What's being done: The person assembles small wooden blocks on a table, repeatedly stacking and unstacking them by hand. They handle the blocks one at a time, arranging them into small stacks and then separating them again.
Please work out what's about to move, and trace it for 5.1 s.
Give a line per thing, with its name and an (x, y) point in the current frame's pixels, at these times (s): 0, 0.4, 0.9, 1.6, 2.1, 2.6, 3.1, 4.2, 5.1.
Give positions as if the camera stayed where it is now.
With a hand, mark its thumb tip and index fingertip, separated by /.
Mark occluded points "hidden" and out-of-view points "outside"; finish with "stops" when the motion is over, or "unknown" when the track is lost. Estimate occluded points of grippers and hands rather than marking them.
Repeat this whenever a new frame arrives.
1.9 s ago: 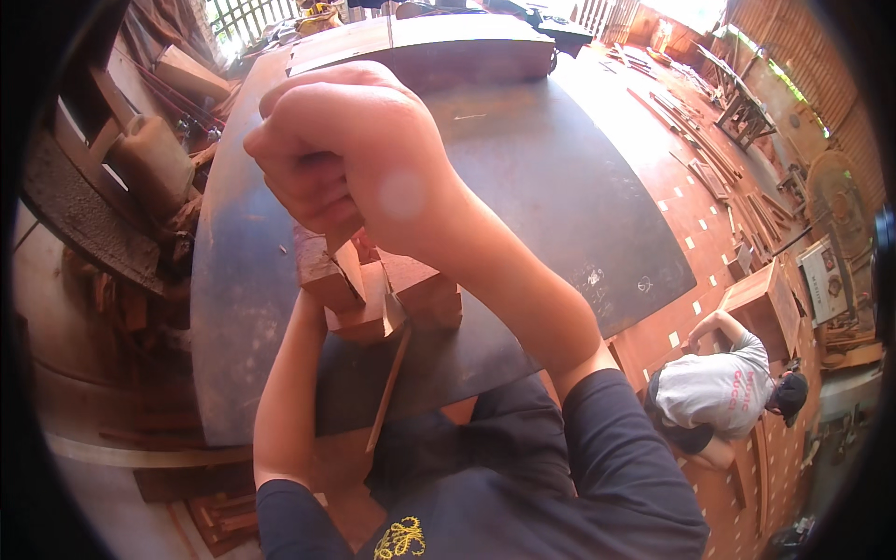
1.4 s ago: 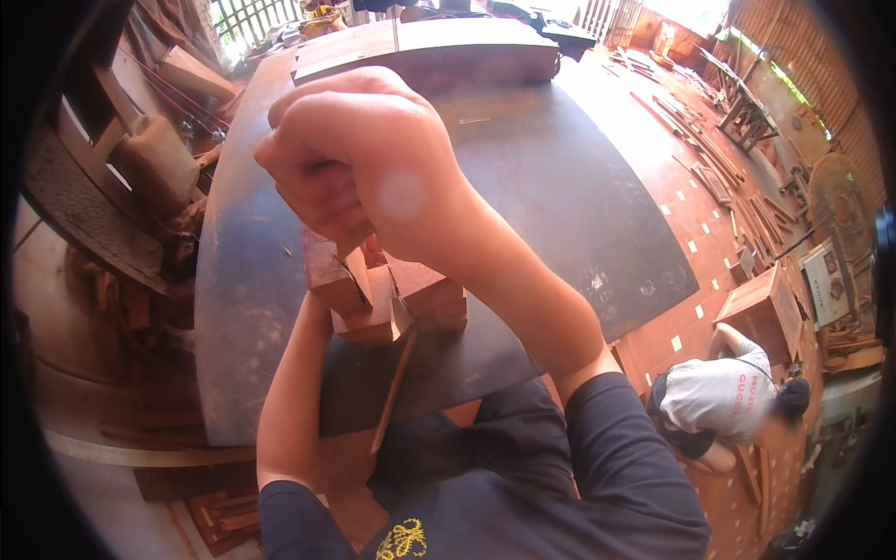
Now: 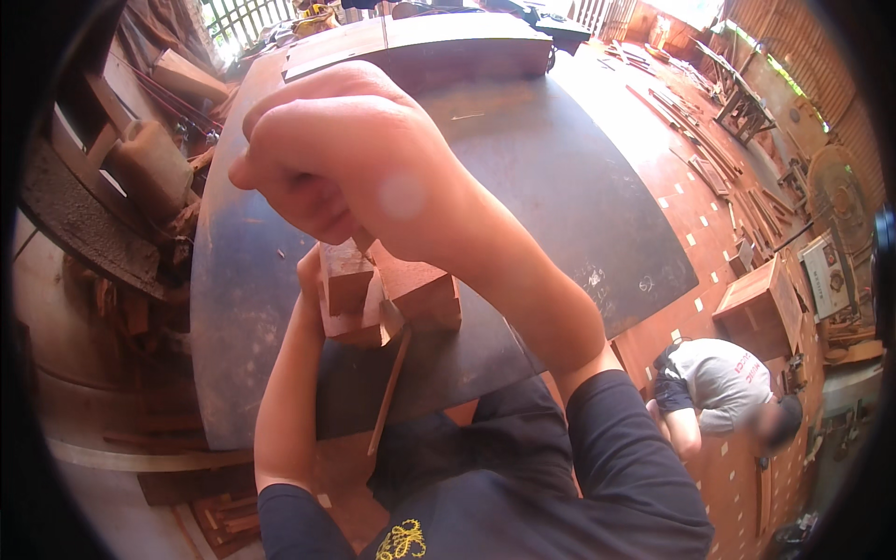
narrow cracked wooden block: (346, 277) (321, 272) (318, 273) (319, 266) (321, 266) (322, 260) (325, 264) stops
thin flat wooden strip: (363, 244) (304, 232) (294, 237) (299, 233) (298, 229) (292, 217) (290, 228) (293, 230) hidden
pointed thin wooden strip: (392, 316) (392, 316) (392, 316) (392, 316) (392, 316) (392, 316) (392, 316) (392, 316) (372, 311)
left hand: (330, 244)/(353, 229) (321, 222)/(343, 208) (318, 214)/(342, 202) (321, 208)/(345, 196) (323, 211)/(346, 201) (328, 214)/(353, 206) (341, 212)/(365, 207) (332, 217)/(355, 215) (330, 224)/(351, 218)
right hand: (258, 181)/(260, 204) (239, 182)/(246, 185) (240, 147)/(300, 165) (247, 143)/(313, 156) (237, 131)/(301, 152) (268, 95)/(268, 141) (243, 149)/(287, 160) (240, 148)/(249, 179) (241, 170)/(252, 196)

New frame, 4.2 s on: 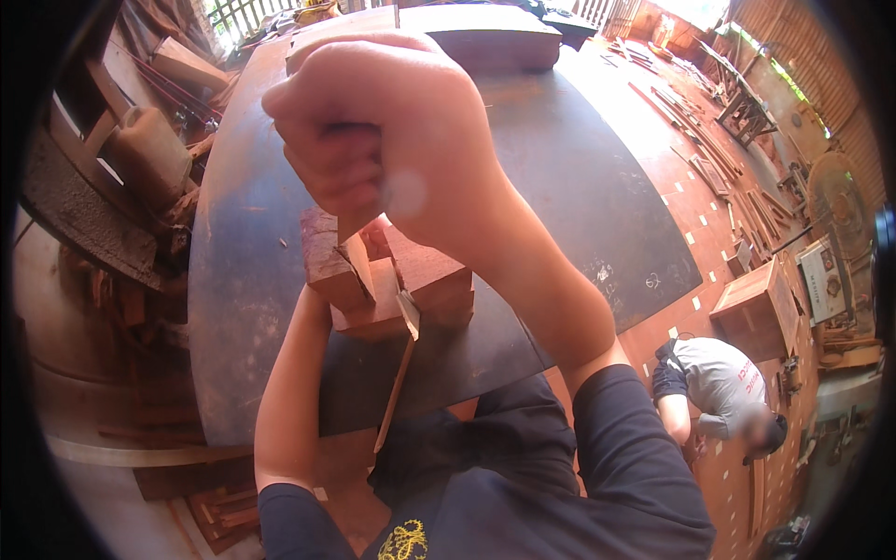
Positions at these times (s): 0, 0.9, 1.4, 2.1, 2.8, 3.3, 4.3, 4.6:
thin flat wooden strip: (354, 225) hidden hidden (379, 228) (377, 220) (375, 247) (378, 267) (363, 223)
pointed thin wooden strip: (409, 314) (411, 313) (417, 324) (409, 329) (409, 329) (409, 329) (426, 367) (423, 372)
left hand: (346, 210)/(371, 208) (346, 217)/(368, 212) (344, 218)/(365, 211) (359, 218)/(376, 208) (315, 208)/(375, 220) (312, 213)/(363, 212) (322, 217)/(361, 203) (326, 220)/(359, 202)
right hand: (291, 117)/(295, 158) (278, 148)/(283, 182) (253, 166)/(288, 202) (261, 149)/(297, 196) (300, 123)/(337, 164) (331, 169)/(370, 182) (376, 216)/(387, 203) (371, 162)/(386, 153)

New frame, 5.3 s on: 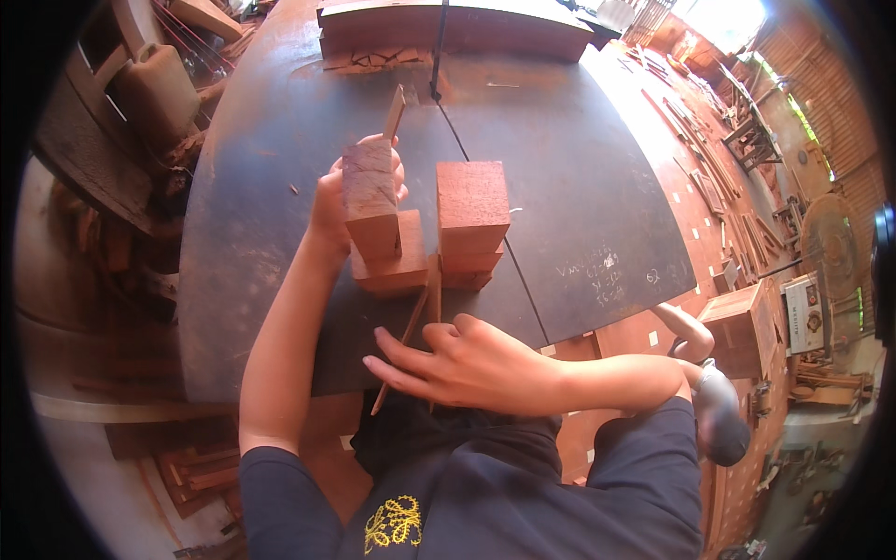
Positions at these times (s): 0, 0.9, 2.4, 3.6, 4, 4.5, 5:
thin flat wooden strip: (395, 115) (358, 97) (452, 113) (443, 121) (447, 113) stops
pointed thin wooden strip: (434, 301) (507, 78) (458, 115) (448, 121) stops
long thin wooden strip: (400, 347) (511, 89) (450, 120) (440, 126) stops
left hand: (360, 159)/(390, 141) (362, 132)/(378, 117) (398, 166)/(394, 151) (387, 148)/(384, 158) (390, 159)/(387, 166) (398, 176)/(391, 179) (404, 178)/(397, 180)
right hand: (442, 368)/(388, 352) (524, 54)/(521, 55) (460, 114)/(448, 110) (439, 132)/(436, 121) (441, 128)/(437, 115) (437, 139)/(430, 111) (436, 144)/(429, 119)

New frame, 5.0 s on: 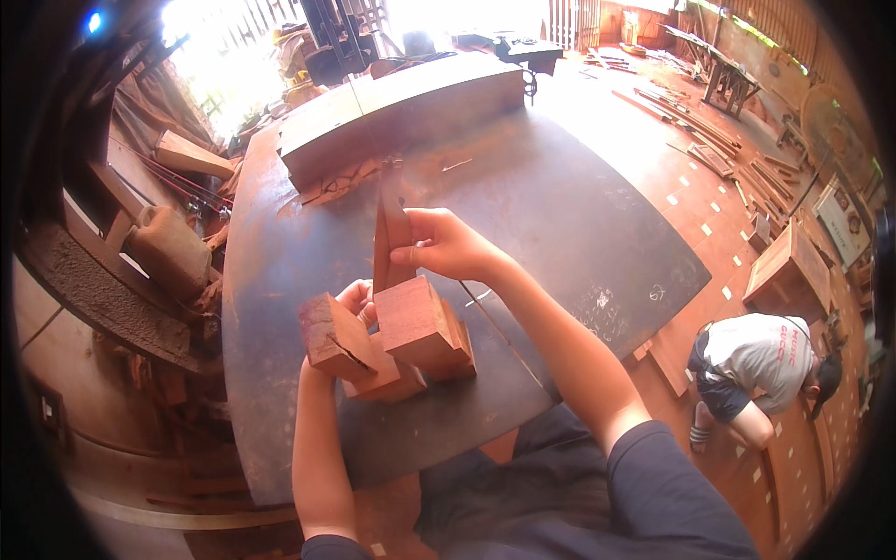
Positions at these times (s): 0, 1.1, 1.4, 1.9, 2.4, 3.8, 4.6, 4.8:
narrow cracked wooden block: (337, 339) (333, 336) (331, 326) (340, 330) (327, 331) (316, 292) stops
reddish wooden cube: (381, 372) (376, 373) (377, 366) (380, 371) (365, 367) (356, 320) stops
reddish wooden cube: (406, 386) (406, 386) (406, 386) (406, 386) (406, 386) (384, 348) (370, 345) (370, 345)
reddish wooden cube: (416, 322) (416, 322) (416, 322) (416, 322) (416, 322) (416, 322) (407, 255) (415, 229)
reddish wooden cube: (442, 358) (442, 358) (442, 358) (442, 358) (442, 358) (442, 358) (431, 301) (431, 272)
thin flat wooden strip: (391, 231) (404, 184) (460, 188) (485, 189) (279, 285) (492, 207) stops
pointed thin wooden strip: (398, 227) (420, 196) (462, 210) (442, 244) (231, 352) hidden hidden hidden
long thin wooden strip: (392, 234) (413, 200) (463, 190) (494, 191) (323, 266) hidden hidden hidden
left hand: (377, 297)/(375, 299) (307, 279)/(370, 284) (306, 285)/(358, 304) (338, 264)/(387, 336) (332, 284)/(382, 340) (283, 279)/(345, 277) (277, 292)/(348, 284) (276, 293)/(350, 285)
right hand: (395, 257)/(383, 237) (417, 192)/(409, 172) (468, 159)/(455, 156) (493, 117)/(484, 76) (259, 218)/(239, 165) (442, 309)/(389, 241) (430, 300)/(411, 243) (427, 276)/(419, 216)

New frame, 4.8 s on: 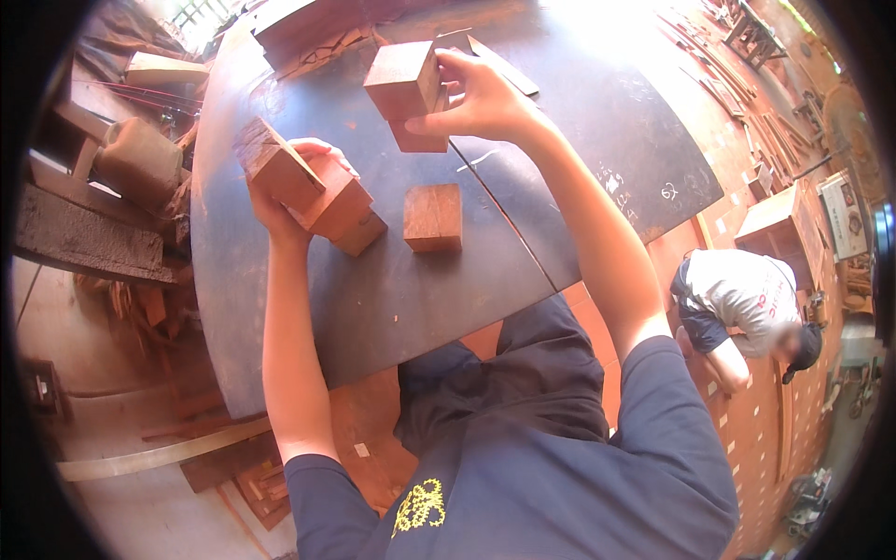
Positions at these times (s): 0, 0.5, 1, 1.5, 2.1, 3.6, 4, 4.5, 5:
narrow cracked wooden block: (281, 165) (281, 167) (236, 162) (279, 143) (266, 166) (269, 181) (282, 169) (285, 166) (284, 176)
reddish wooden cube: (329, 197) (334, 201) (296, 183) (311, 186) (307, 194) stops
reddish wooden cube: (403, 80) (393, 122) (432, 67) (413, 96) (417, 119) (420, 108) stops
reddish wooden cube: (420, 130) (443, 162) stops
left hand: (240, 167)/(324, 150) (238, 168)/(323, 149) (208, 164)/(254, 139) (241, 151)/(280, 146) (230, 158)/(259, 143) (248, 163)/(267, 139) (265, 149)/(275, 131) (272, 142)/(271, 143) (272, 149)/(265, 160)
right hand: (415, 135)/(408, 73) (412, 158)/(401, 119) (433, 103)/(435, 56) (417, 124)/(431, 82) (414, 124)/(405, 83) (401, 118)/(413, 85) stops

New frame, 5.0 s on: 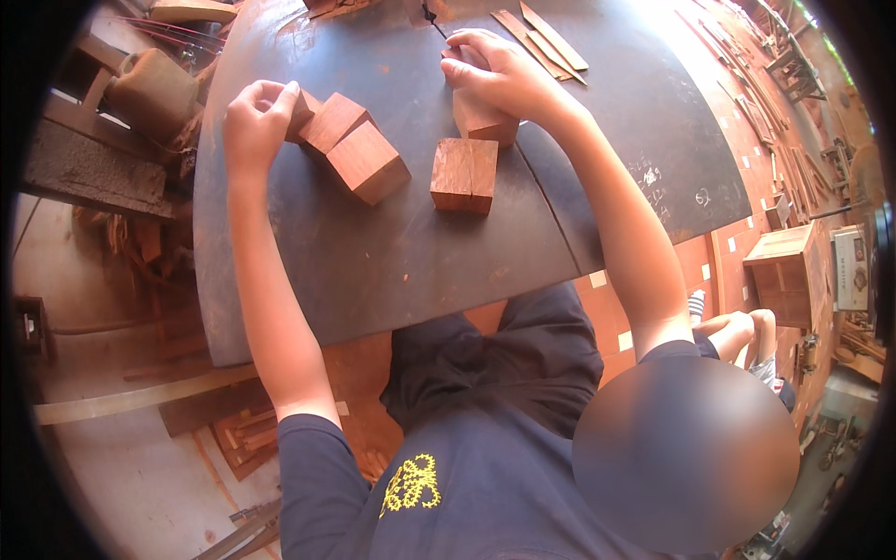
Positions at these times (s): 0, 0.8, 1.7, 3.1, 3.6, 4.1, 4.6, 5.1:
narrow cracked wooden block: (301, 113) (321, 95) (335, 99) (382, 89) stops
reddish wooden cube: (335, 123) (335, 123) (361, 120) (380, 113) (386, 108) (386, 108) (383, 108) (387, 125)
reddish wooden cube: (368, 162) (368, 162) (368, 162) (371, 192) stops
reddish wooden cube with a crack: (463, 175) (463, 175) (463, 175) (447, 182) (457, 188) (465, 182) (467, 188) (489, 181)
left hand: (293, 84)/(283, 95) (297, 98)/(289, 94) (363, 90)/(338, 82) (397, 126)/(385, 89) (400, 127)/(386, 89) (402, 122)/(385, 89) (400, 123)/(384, 88) (397, 109)/(369, 81)
right hand: (444, 67)/(454, 44) (445, 67)/(452, 47) (441, 65)/(447, 48) (441, 215)/(378, 106) (475, 206)/(415, 133) (467, 203)/(443, 161) (481, 207)/(452, 167) (434, 99)/(445, 63)

